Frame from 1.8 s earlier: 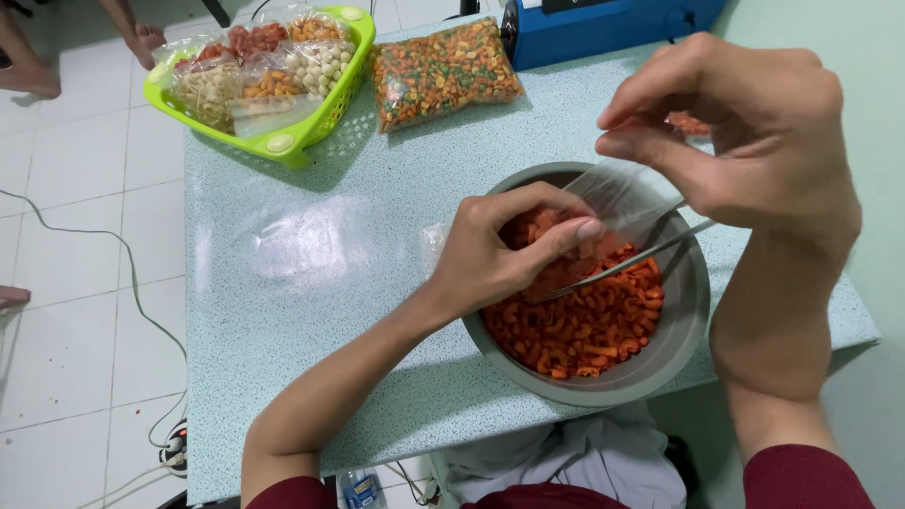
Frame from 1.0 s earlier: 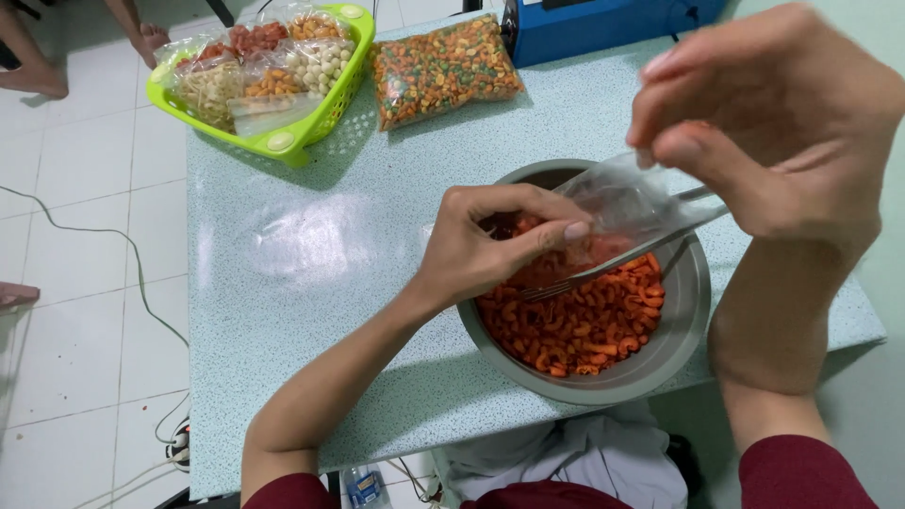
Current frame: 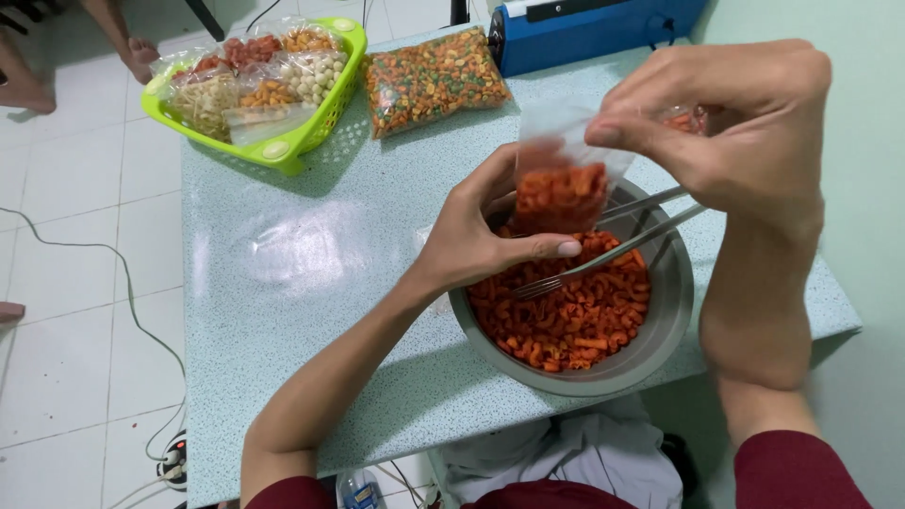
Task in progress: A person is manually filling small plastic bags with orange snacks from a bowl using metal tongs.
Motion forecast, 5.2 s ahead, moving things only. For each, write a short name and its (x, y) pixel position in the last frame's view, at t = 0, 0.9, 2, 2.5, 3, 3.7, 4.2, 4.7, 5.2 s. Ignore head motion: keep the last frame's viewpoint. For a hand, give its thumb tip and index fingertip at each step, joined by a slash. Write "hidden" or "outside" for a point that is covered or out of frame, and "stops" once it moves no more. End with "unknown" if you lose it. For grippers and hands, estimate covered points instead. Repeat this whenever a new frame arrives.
small filled bag of orange snacks: (563, 181) (566, 146) (892, 80) (688, 158) (696, 155) stops
gray bowl of orange snacks: (570, 280) (570, 280) (570, 280) (570, 280) (570, 280) (578, 271) (611, 273) (581, 274) (568, 269)
small clear plastic bag: hidden hidden hidden hidden hidden hidden (455, 255) (448, 233) (502, 117)
left hand: (573, 251)/(559, 146) (563, 219)/(547, 140) (513, 167)/(518, 146) (490, 218)/(493, 211) (488, 207)/(483, 213) (495, 211)/(487, 214) (494, 218)/(503, 198) (481, 183)/(477, 187) (451, 138)/(449, 136)
right hand: (597, 97)/(615, 109) (553, 240)/(558, 175) (889, 129)/(823, 84) (686, 158)/(711, 147) (756, 134)/(719, 153) (665, 273)/(662, 251) (708, 276)/(700, 226) (673, 272)/(663, 240) (705, 245)/(706, 226)

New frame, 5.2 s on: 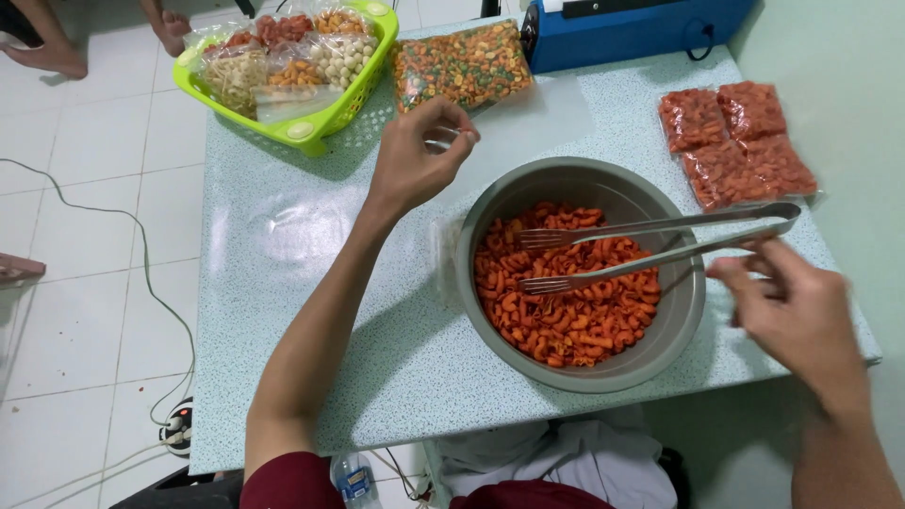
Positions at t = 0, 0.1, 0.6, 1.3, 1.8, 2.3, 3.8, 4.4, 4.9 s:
small clear plastic bag: (526, 120) (522, 139) (592, 195) (564, 117) (578, 107) (594, 115) (576, 215) (593, 228) (588, 233)
left hand: (472, 136)/(471, 134) (465, 134)/(468, 128) (546, 159)/(545, 154) (464, 102)/(452, 91) (611, 144)/(610, 131) (554, 124)/(569, 146) (618, 184)/(633, 121) (612, 198)/(625, 154) (594, 290)/(631, 245)
right hand: (721, 267)/(724, 247) (801, 250)/(808, 274) (557, 231)/(594, 114) (654, 81)/(674, 99) (583, 147)/(627, 142) (666, 93)/(657, 111) (633, 171)/(640, 163) (653, 231)/(630, 148) (628, 227)/(595, 211)

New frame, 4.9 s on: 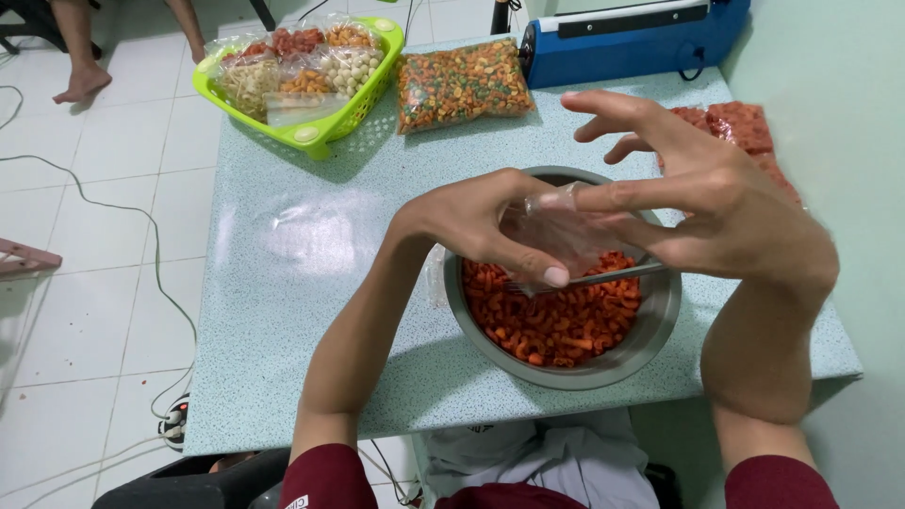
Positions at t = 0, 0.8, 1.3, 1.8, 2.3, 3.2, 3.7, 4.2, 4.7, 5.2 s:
small clear plastic bag: (559, 230) (580, 169) (584, 170) (569, 171) (560, 158) (499, 97) (456, 72) (541, 126) (537, 130) (542, 135)
left hand: (560, 281)/(600, 243) (581, 203)/(593, 81) (581, 190)/(592, 105) (603, 188)/(588, 113) (589, 170)/(575, 110) (522, 122)/(477, 31) (505, 88)/(390, 3) (567, 148)/(505, 43) (565, 149)/(501, 47) (569, 159)/(521, 57)
right hand: (595, 226)/(564, 210) (548, 204)/(578, 128) (567, 179)/(575, 144) (568, 181)/(577, 156) (620, 126)/(647, 123) (656, 111)/(673, 145) (676, 115)/(689, 166) (872, 406)/outside (790, 385)/(778, 360) (709, 406)/(709, 387)

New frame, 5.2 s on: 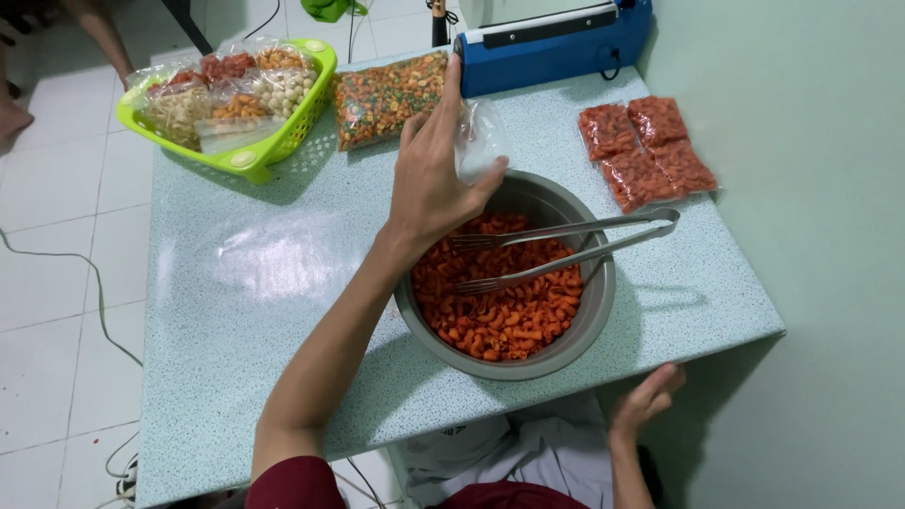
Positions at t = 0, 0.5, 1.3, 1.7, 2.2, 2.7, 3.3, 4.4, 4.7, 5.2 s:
metal tongs: (568, 246) (568, 246) (573, 244) (597, 207) (596, 210) (652, 204) (638, 162) (605, 238) (603, 228) (596, 212)
small clear plastic bag: (479, 139) (493, 144) (479, 135) (496, 150) (499, 150) (506, 161) (523, 180) (515, 168) (514, 174) (505, 184)
left hand: (509, 160)/(449, 67) (523, 173)/(499, 88) (511, 156)/(487, 85) (522, 165)/(501, 100) (526, 165)/(504, 94) (538, 189)/(522, 106) (560, 201)/(536, 121) (543, 194)/(537, 134) (534, 205)/(536, 139) (534, 208)/(536, 135)
right hand: (670, 380)/(669, 362) (850, 304)/(816, 322) (548, 274)/(548, 218) (543, 239)/(573, 206) (545, 239)/(566, 219) (666, 218)/(667, 187) (653, 178)/(670, 124) (562, 261)/(573, 233) (563, 259)/(575, 237) (538, 242)/(568, 215)

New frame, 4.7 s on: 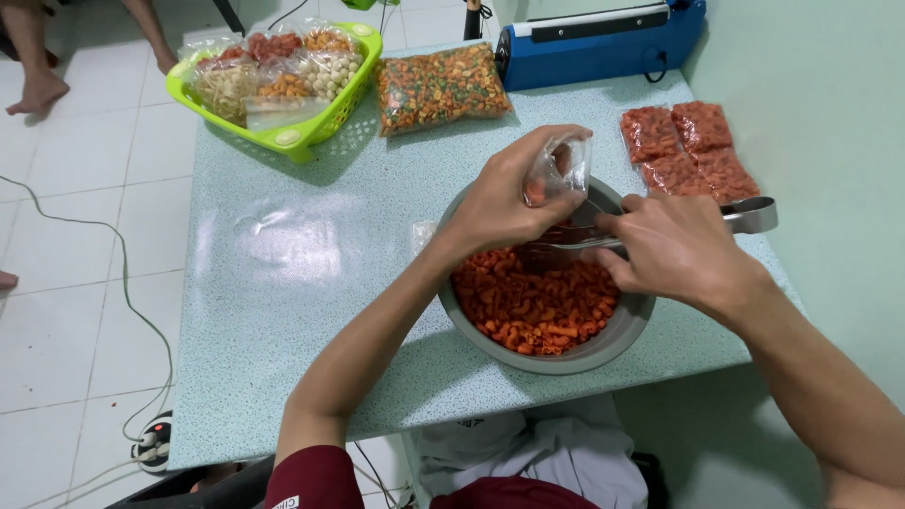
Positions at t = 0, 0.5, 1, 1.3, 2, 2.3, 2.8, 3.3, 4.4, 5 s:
metal tongs: (643, 230) (631, 212) (624, 181) (623, 178) (724, 150) (731, 105) (668, 139) (693, 119) (664, 126) (677, 175)
small clear plastic bag: (557, 170) (550, 179) (542, 176) (541, 178) (542, 168) (558, 182) (545, 182) (551, 168) (549, 183) (527, 167)
left hand: (575, 202)/(583, 136) (577, 205)/(587, 131) (567, 198)/(568, 132) (566, 198)/(566, 131) (565, 188)/(559, 126) (576, 200)/(571, 140) (565, 203)/(560, 128) (577, 191)/(558, 125) (559, 200)/(550, 127) (531, 197)/(525, 126)
right hand: (596, 259)/(608, 238) (572, 240)/(602, 216) (568, 197)/(595, 199) (564, 198)/(593, 202) (751, 80)/(773, 133) (779, 50)/(825, 107) (711, 62)/(731, 128) (741, 49)/(773, 101) (658, 62)/(719, 150) (583, 200)/(641, 178)

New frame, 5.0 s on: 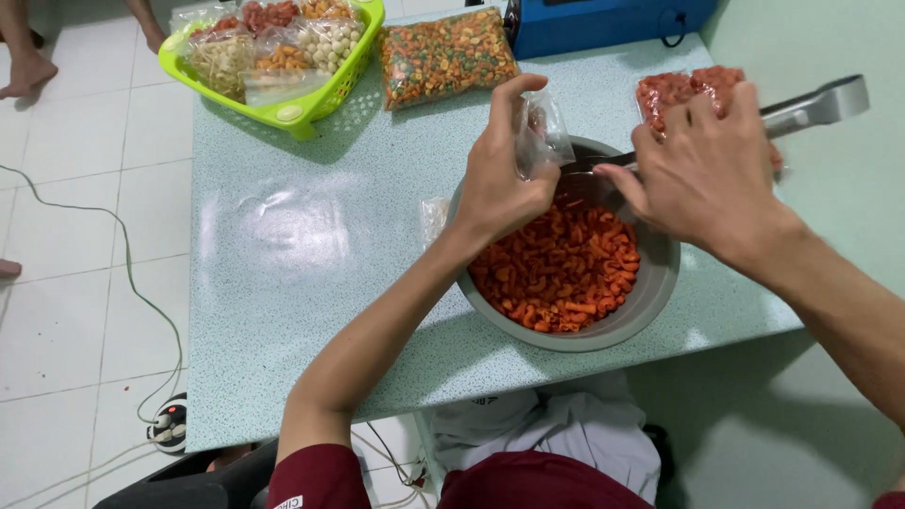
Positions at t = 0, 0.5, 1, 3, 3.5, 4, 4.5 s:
metal tongs: (700, 139) (670, 132) (656, 147) hidden hidden (728, 111) (650, 155)
small clear plastic bag: (542, 134) (543, 142) (534, 127) (564, 152) (565, 165) (527, 126) (529, 138)
left hand: (546, 167)/(539, 89) (553, 159)/(557, 115) (563, 132)/(556, 86) (569, 170)/(568, 102) (573, 185)/(571, 99) (549, 141)/(539, 75) (553, 131)/(530, 89)
right hand: (599, 169)/(660, 143) (578, 154)/(628, 156) (594, 152)/(647, 168) unknown

